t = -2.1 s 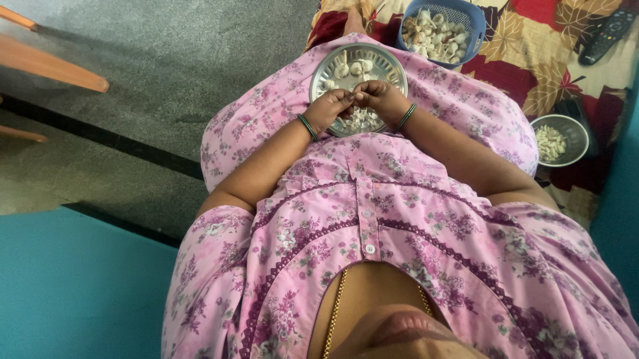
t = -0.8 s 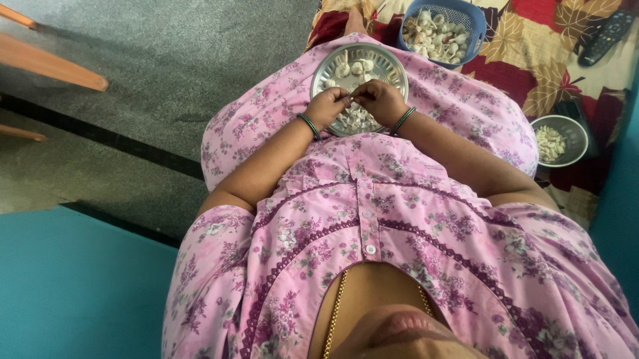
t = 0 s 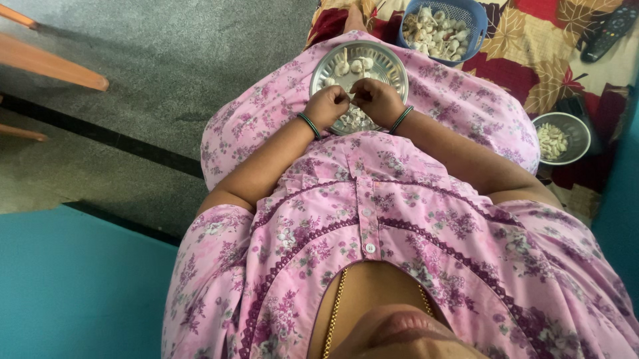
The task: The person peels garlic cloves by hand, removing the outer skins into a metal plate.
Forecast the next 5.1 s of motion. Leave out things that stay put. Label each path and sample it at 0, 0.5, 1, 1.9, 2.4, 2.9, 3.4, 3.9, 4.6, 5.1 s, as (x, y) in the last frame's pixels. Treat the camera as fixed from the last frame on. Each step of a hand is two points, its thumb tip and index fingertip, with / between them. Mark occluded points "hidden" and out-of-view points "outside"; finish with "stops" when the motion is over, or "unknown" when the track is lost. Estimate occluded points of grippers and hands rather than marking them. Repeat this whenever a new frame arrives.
left hand: (349, 102)/(347, 101) (347, 97)/(347, 97) (352, 100)/(353, 94) (355, 100)/(356, 106) (351, 100)/(355, 106) (350, 101)/(352, 108) (349, 100)/(351, 110) (350, 101)/(351, 111) (352, 98)/(353, 103) (354, 100)/(356, 112)

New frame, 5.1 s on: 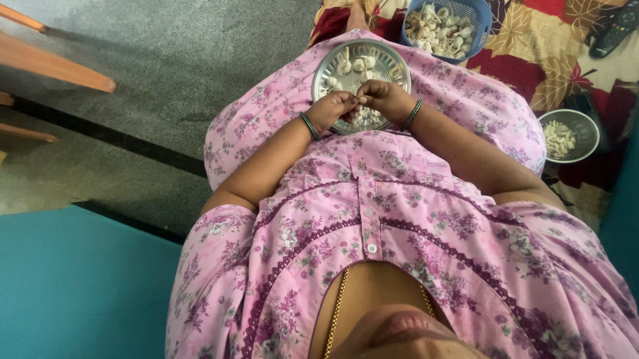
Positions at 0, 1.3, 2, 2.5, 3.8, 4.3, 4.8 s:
small garlic clove: (357, 98) (354, 97) (357, 97) (355, 95) (357, 98) (368, 83) hidden
left hand: (356, 98)/(359, 110) (352, 96)/(354, 103) (355, 99)/(358, 98) (353, 100)/(357, 96) (353, 97)/(357, 99) (350, 99)/(352, 98) (341, 115)/(346, 107)
right hand: (360, 100)/(358, 99) (360, 100)/(360, 95) (363, 92)/(368, 86) (359, 100)/(360, 91) (358, 101)/(359, 95) (374, 82)/(374, 80) (555, 71)/(552, 61)

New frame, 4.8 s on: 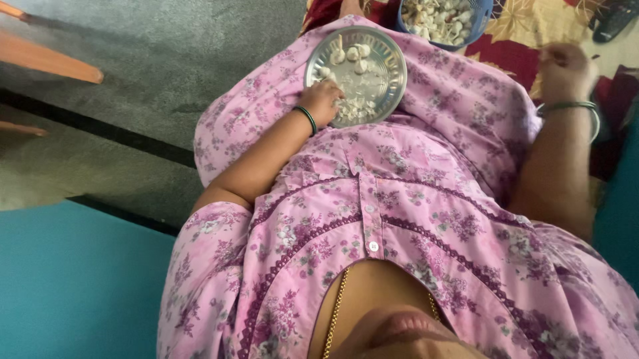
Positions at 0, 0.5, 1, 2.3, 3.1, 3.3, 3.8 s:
left hand: (337, 108)/(341, 99) (333, 102)/(340, 94) (330, 104)/(332, 95) (312, 95)/(312, 77) (311, 79)/(307, 76) (312, 80)/(306, 70) (317, 84)/(308, 63)
right hand: (553, 62)/(550, 52) (564, 79)/(564, 68) (365, 106)/(359, 94) (362, 113)/(357, 88) (381, 86)/(374, 74) (377, 86)/(371, 85) (382, 84)/(377, 75)

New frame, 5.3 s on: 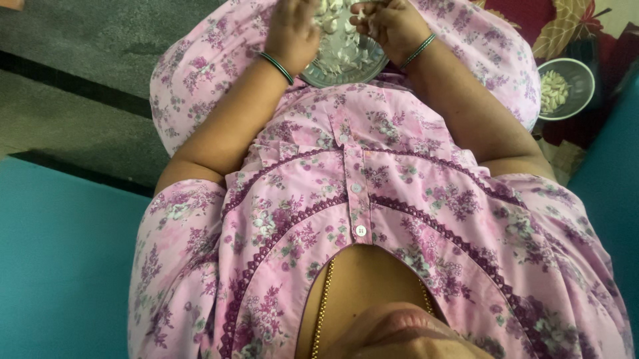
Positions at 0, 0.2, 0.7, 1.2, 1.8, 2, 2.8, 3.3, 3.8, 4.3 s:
small garlic clove: (357, 15) (352, 17) (342, 17) (337, 15) (342, 12) (343, 12) (347, 20) (343, 17) (343, 10) (347, 15)
left hand: (311, 26)/outside (337, 33)/(347, 14) (337, 23)/(337, 11) (342, 20)/(334, 15) (341, 16)/(340, 13) (341, 17)/(340, 14) (347, 20)/(342, 18) (337, 9)/(340, 11) (341, 8)/(345, 13) (345, 21)/(353, 20)
right hand: (370, 19)/(365, 9) (370, 13)/(356, 7) outside/(342, 1) outside (347, 18)/(346, 18) (348, 16)/(348, 17) (348, 21)/(349, 25) (349, 25)/(349, 25) (347, 20)/(351, 7) (350, 19)/(357, 7)

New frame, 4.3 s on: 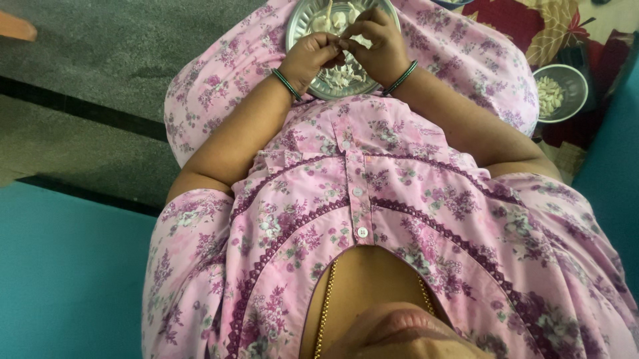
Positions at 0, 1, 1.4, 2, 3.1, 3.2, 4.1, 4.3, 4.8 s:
left hand: (338, 46)/(345, 45) (339, 49)/(342, 48) (337, 46)/(337, 45) (344, 48)/(342, 46) (341, 45)/(342, 47) (340, 44)/(342, 45) (338, 35)/(340, 38) (341, 34)/(337, 39) (332, 36)/(334, 29)
right hand: (342, 44)/(347, 34) (345, 42)/(348, 36) (350, 36)/(351, 33) (348, 42)/(346, 35) (346, 43)/(348, 35) (346, 44)/(347, 37) (366, 20)/(361, 22) (364, 25)/(359, 21) (378, 28)/(364, 16)

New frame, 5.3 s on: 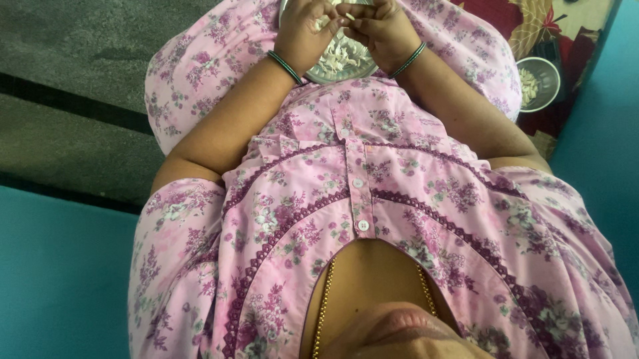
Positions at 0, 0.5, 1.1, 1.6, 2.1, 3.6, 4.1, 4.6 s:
left hand: (342, 20)/(333, 17) (341, 27)/(334, 20) (342, 30)/(339, 27) (339, 30)/(334, 31) (340, 25)/(335, 24) (316, 31)/(315, 32) (305, 51)/(310, 43) (312, 41)/(311, 33)
right hand: (353, 20)/outside (354, 17)/(353, 7) (350, 23)/(354, 13) (348, 25)/(351, 10) (344, 23)/(338, 20) (356, 38)/(362, 30) (360, 39)/(361, 35) (360, 28)/(363, 31)

